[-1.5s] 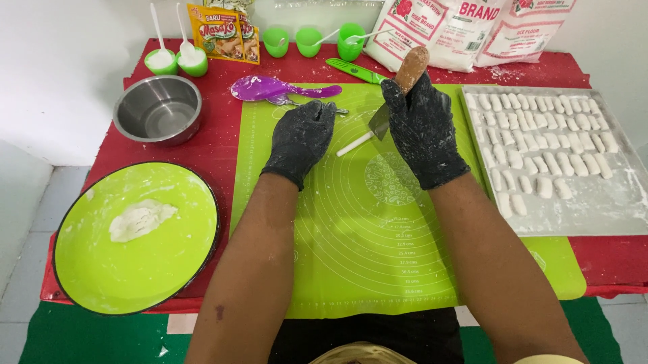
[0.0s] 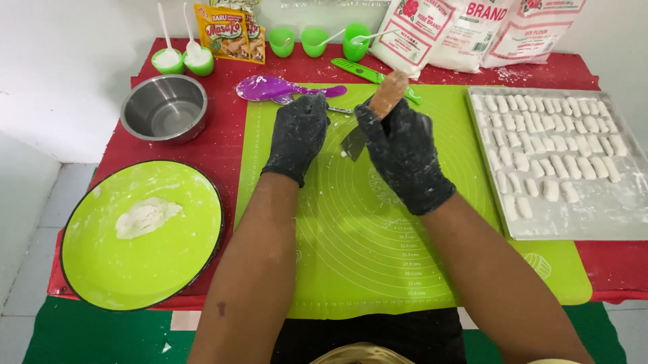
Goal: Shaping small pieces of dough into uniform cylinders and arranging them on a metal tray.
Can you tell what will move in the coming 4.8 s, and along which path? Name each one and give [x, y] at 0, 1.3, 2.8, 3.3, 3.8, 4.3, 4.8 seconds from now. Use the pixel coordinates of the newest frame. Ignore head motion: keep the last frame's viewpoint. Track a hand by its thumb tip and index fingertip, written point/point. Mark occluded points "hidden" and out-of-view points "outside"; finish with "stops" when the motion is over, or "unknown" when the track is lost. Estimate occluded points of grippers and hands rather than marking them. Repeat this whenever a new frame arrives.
metal scraper with wooden handle: [372, 117] [362, 116] [422, 129] [419, 127] [416, 125] stops
tiny white dough scrap: [343, 154] [343, 154] hidden hidden [344, 114] hidden hidden
left hand: [323, 93]/[326, 104] [320, 93]/[329, 99] [332, 147]/[333, 138] [328, 115]/[331, 92] [347, 113]/[345, 91] [365, 114]/[361, 91] [323, 80]/[336, 74]
right hand: [363, 104]/[374, 108] [350, 112]/[366, 113] [405, 121]/[427, 130] [387, 127]/[393, 113] [388, 122]/[394, 112] [367, 123]/[365, 111] [398, 129]/[398, 121]

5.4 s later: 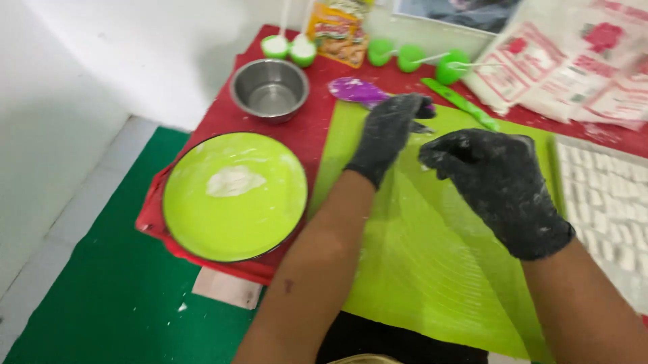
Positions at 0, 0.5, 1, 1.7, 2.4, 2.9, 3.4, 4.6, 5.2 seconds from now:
metal scraper with wooden handle: [515, 163] [515, 163] [515, 163] [517, 167] [555, 150] [571, 135] [514, 140] [505, 140] [503, 139]
left hand: [413, 97]/[430, 104] [409, 105]/[416, 84] [384, 88]/[391, 81] [437, 118]/[431, 128] [421, 146]/[434, 136] [419, 147]/[431, 135] [425, 146]/[429, 139] [421, 147]/[430, 137] [421, 148]/[436, 134]
right hand: [428, 157]/[426, 146] [244, 160]/[246, 160] [249, 149]/[240, 142] [505, 143]/[511, 145] [601, 112]/[593, 131] [586, 119]/[591, 109] [522, 111]/[520, 127] [508, 116]/[511, 128] [510, 111]/[507, 126]

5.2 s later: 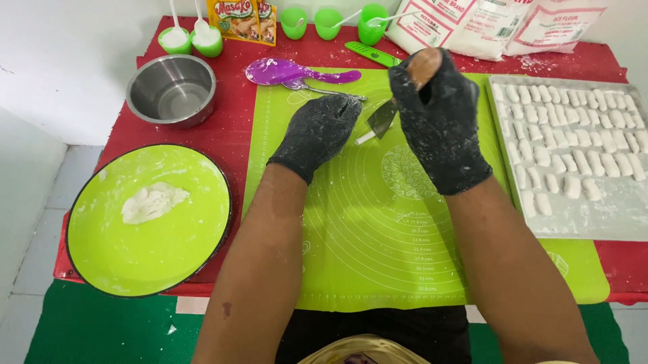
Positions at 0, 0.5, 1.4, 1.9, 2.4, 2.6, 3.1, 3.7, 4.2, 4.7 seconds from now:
metal scraper with wooden handle: [399, 97] [390, 90] [387, 95] [381, 96] [390, 104] [397, 106] [474, 88] [456, 88] [447, 92] [442, 95]
left hand: [346, 120]/[357, 102] [342, 124]/[356, 104] [344, 122]/[354, 105] [351, 114]/[353, 110] [351, 116]/[354, 108] [349, 118]/[353, 108] [347, 118]/[355, 107] [357, 126]/[365, 113] [358, 129]/[368, 113] [359, 131]/[370, 114]
right hand: [404, 63]/[408, 80] [384, 62]/[396, 73] [381, 72]/[392, 78] [374, 70]/[386, 79] [383, 81]/[398, 85] [390, 81]/[407, 88] [495, 42]/[500, 51] [466, 64]/[491, 55] [458, 69]/[485, 51] [450, 71]/[476, 60]

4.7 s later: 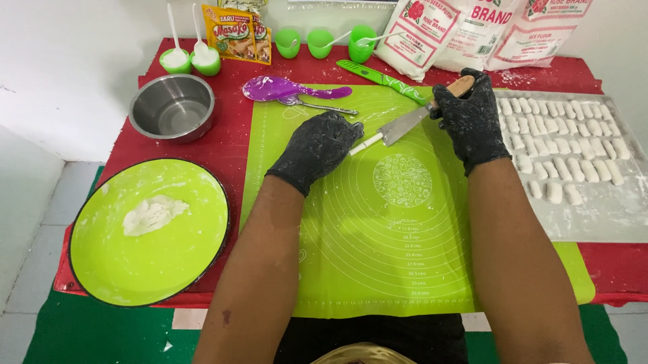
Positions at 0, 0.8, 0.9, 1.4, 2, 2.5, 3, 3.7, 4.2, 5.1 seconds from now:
metal scraper with wooden handle: [427, 108] [413, 116] [414, 116] [415, 114] [412, 118] [409, 119] [416, 109] [442, 152] [460, 192] outside
white dough cylinder: [374, 140] [374, 137] [374, 137] [374, 138] [375, 138] [373, 137] [379, 124] [396, 136] [442, 152] outside
left hand: [351, 143]/[361, 126] [353, 139]/[361, 122] [353, 138]/[360, 122] [352, 132]/[359, 118] [349, 123]/[357, 113] [345, 116]/[356, 110] [340, 107]/[355, 106] [434, 158]/[441, 160] [462, 189]/[462, 199] [458, 202]/[476, 203]
right hand: [434, 86]/[458, 76] [411, 93]/[430, 88] [412, 92]/[429, 89] [411, 91]/[431, 87] [411, 96]/[425, 91] [404, 96]/[419, 95] [421, 89]/[430, 89] [472, 141]/[467, 141] [466, 205]/[476, 185] outside

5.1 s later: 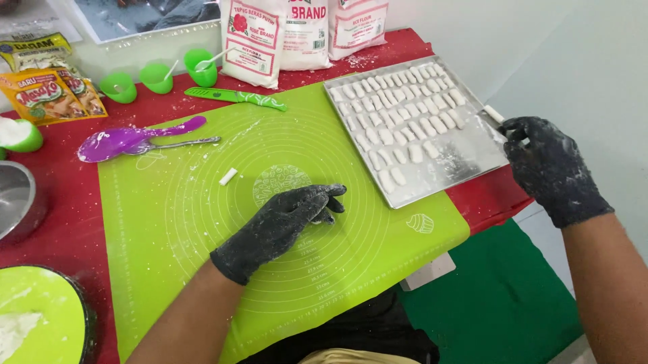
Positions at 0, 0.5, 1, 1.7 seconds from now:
metal scraper with wooden handle: [500, 132] [487, 125] [479, 121] [475, 119]
white dough cylinder: [494, 114] [480, 112] [474, 112] [463, 109]
right hand: [515, 143]/[507, 126] [497, 137]/[490, 124] [497, 132]/[484, 120] [486, 127]/[472, 115]

